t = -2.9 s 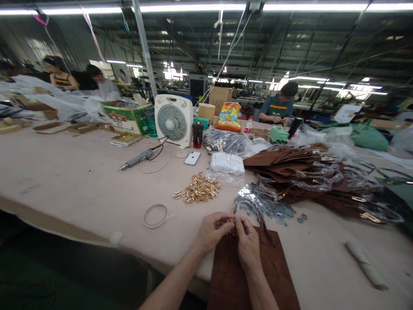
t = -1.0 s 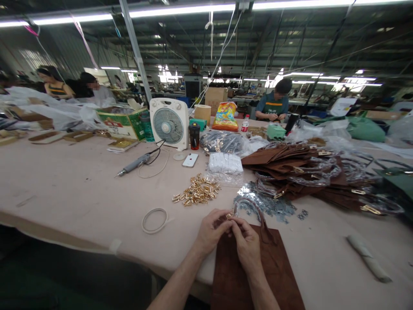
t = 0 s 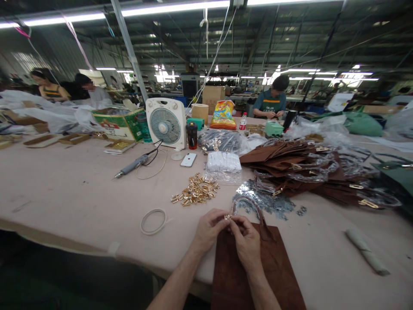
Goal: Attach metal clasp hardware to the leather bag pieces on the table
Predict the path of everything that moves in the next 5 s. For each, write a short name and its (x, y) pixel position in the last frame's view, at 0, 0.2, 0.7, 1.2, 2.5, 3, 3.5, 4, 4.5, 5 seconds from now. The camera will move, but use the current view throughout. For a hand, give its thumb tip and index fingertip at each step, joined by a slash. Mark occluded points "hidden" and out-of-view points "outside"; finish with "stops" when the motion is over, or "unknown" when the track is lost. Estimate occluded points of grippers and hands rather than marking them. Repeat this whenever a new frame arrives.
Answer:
brown leather bag panel with handle: (253, 265) (253, 265) (253, 265) (253, 265) (248, 281) (250, 280) stops
gold metal twist clasp: (228, 217) (228, 218) (228, 217) (230, 221) (270, 225) (269, 229) (273, 231) (265, 233) (262, 232) (259, 231)
left hand: (229, 220)/(230, 215) (229, 220)/(229, 216) (229, 220)/(230, 216) (231, 224)/(234, 220) (224, 221)/(226, 208) (231, 222)/(223, 208) (236, 222)/(250, 227) unknown
right hand: (231, 222)/(231, 220) (232, 222)/(231, 222) (233, 222)/(230, 220) (236, 219)/(232, 222) (264, 227)/(269, 222) (264, 232)/(268, 224) (273, 235)/(275, 227) (267, 238)/(268, 231) (266, 238)/(265, 231) (263, 237)/(259, 229)

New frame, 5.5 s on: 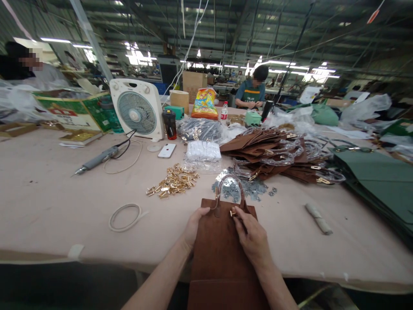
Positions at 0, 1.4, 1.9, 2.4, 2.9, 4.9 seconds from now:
brown leather bag panel with handle: (226, 258) (226, 258) (229, 258) (230, 258) (232, 258) (219, 230)
left hand: (211, 209)/(226, 211) (212, 208)/(226, 210) (213, 208)/(227, 212) (214, 208)/(228, 212) (214, 207)/(228, 210) (197, 211)/(199, 197)
right hand: (237, 221)/(234, 207) (236, 220)/(232, 207) (237, 219)/(234, 207) (234, 218)/(232, 209) (237, 225)/(226, 213) unknown

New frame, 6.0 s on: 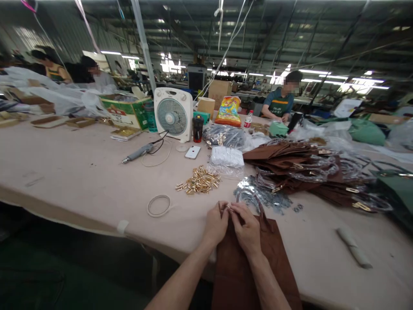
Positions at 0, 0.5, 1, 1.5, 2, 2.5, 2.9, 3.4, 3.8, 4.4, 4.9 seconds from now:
brown leather bag panel with handle: (250, 260) (254, 264) (250, 261) (248, 255) (249, 253) (247, 245) (246, 240) (243, 233) (244, 233) (241, 247) (247, 262)
small gold metal fitting: (228, 206) (234, 225) (238, 221) (235, 214) (234, 213) (229, 211) hidden hidden hidden hidden hidden
small gold metal fitting: hidden hidden hidden hidden hidden hidden hidden hidden (203, 194) (233, 202) (246, 219)
left hand: (227, 209)/(231, 206) (227, 209)/(230, 206) (227, 207)/(229, 204) (225, 206)/(224, 201) (227, 208)/(229, 203) (226, 209)/(229, 203) (227, 209)/(230, 205) (221, 209)/(226, 206) (220, 210)/(225, 209) (223, 209)/(228, 202) (246, 224)/(244, 224)
right hand: (234, 213)/(229, 208) (236, 229)/(235, 221) (239, 225)/(239, 218) (235, 217)/(237, 213) (234, 216)/(235, 211) (230, 216)/(229, 210) (241, 209)/(238, 202) (205, 195)/(204, 189) (205, 194)/(205, 194) (235, 205)/(236, 199) (247, 220)/(247, 215)

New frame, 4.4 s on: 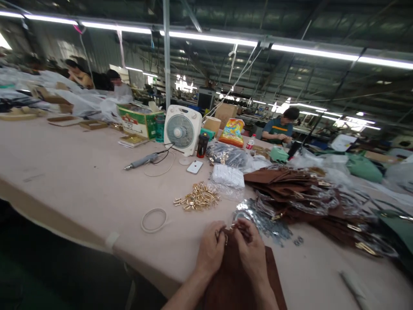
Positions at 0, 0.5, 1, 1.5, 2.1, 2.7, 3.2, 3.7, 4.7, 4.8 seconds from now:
brown leather bag panel with handle: (237, 281) (244, 301) (244, 301) (244, 301) (244, 301) (244, 301) (250, 306) (242, 304) stops
small gold metal fitting: (233, 226) (245, 248) (243, 247) (244, 248) (246, 249) (286, 258) (280, 259) (280, 259) (274, 255) (274, 255)
left hand: (221, 233)/(227, 226) (245, 253)/(243, 254) (243, 254)/(242, 256) (248, 262)/(245, 245) (246, 261)/(245, 250) (233, 238)/(233, 230) (246, 226)/(254, 228) (266, 247)/(265, 251) (263, 250)/(259, 242) (262, 262)/(253, 244)
right hand: (235, 230)/(236, 223) (246, 249)/(246, 243) (244, 254)/(244, 242) (248, 253)/(245, 245) (250, 254)/(246, 251) (287, 262)/(285, 259) (283, 261)/(280, 258) (283, 262)/(281, 260) (275, 258)/(274, 256) (275, 258)/(273, 257)

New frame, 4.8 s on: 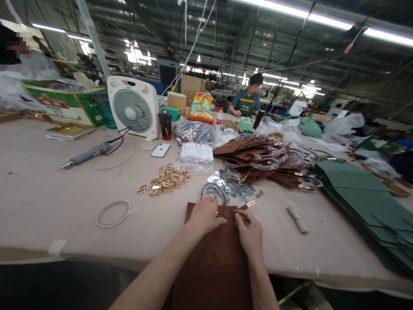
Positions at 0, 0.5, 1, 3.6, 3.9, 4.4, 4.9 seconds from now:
brown leather bag panel with handle: (212, 256) (212, 257) (213, 255) (192, 270) (194, 266) stops
left hand: (226, 220)/(218, 208) (233, 227)/(221, 205) (233, 227)/(221, 206) (177, 198)/(181, 201) (168, 207)/(161, 202) (200, 229)/(200, 215) (199, 227)/(197, 216)
right hand: (236, 213)/(236, 212) (235, 215)/(236, 213) (234, 215)/(235, 213) (232, 221)/(235, 210) (224, 217)/(225, 212) (220, 219)/(218, 214) (217, 219)/(214, 215)

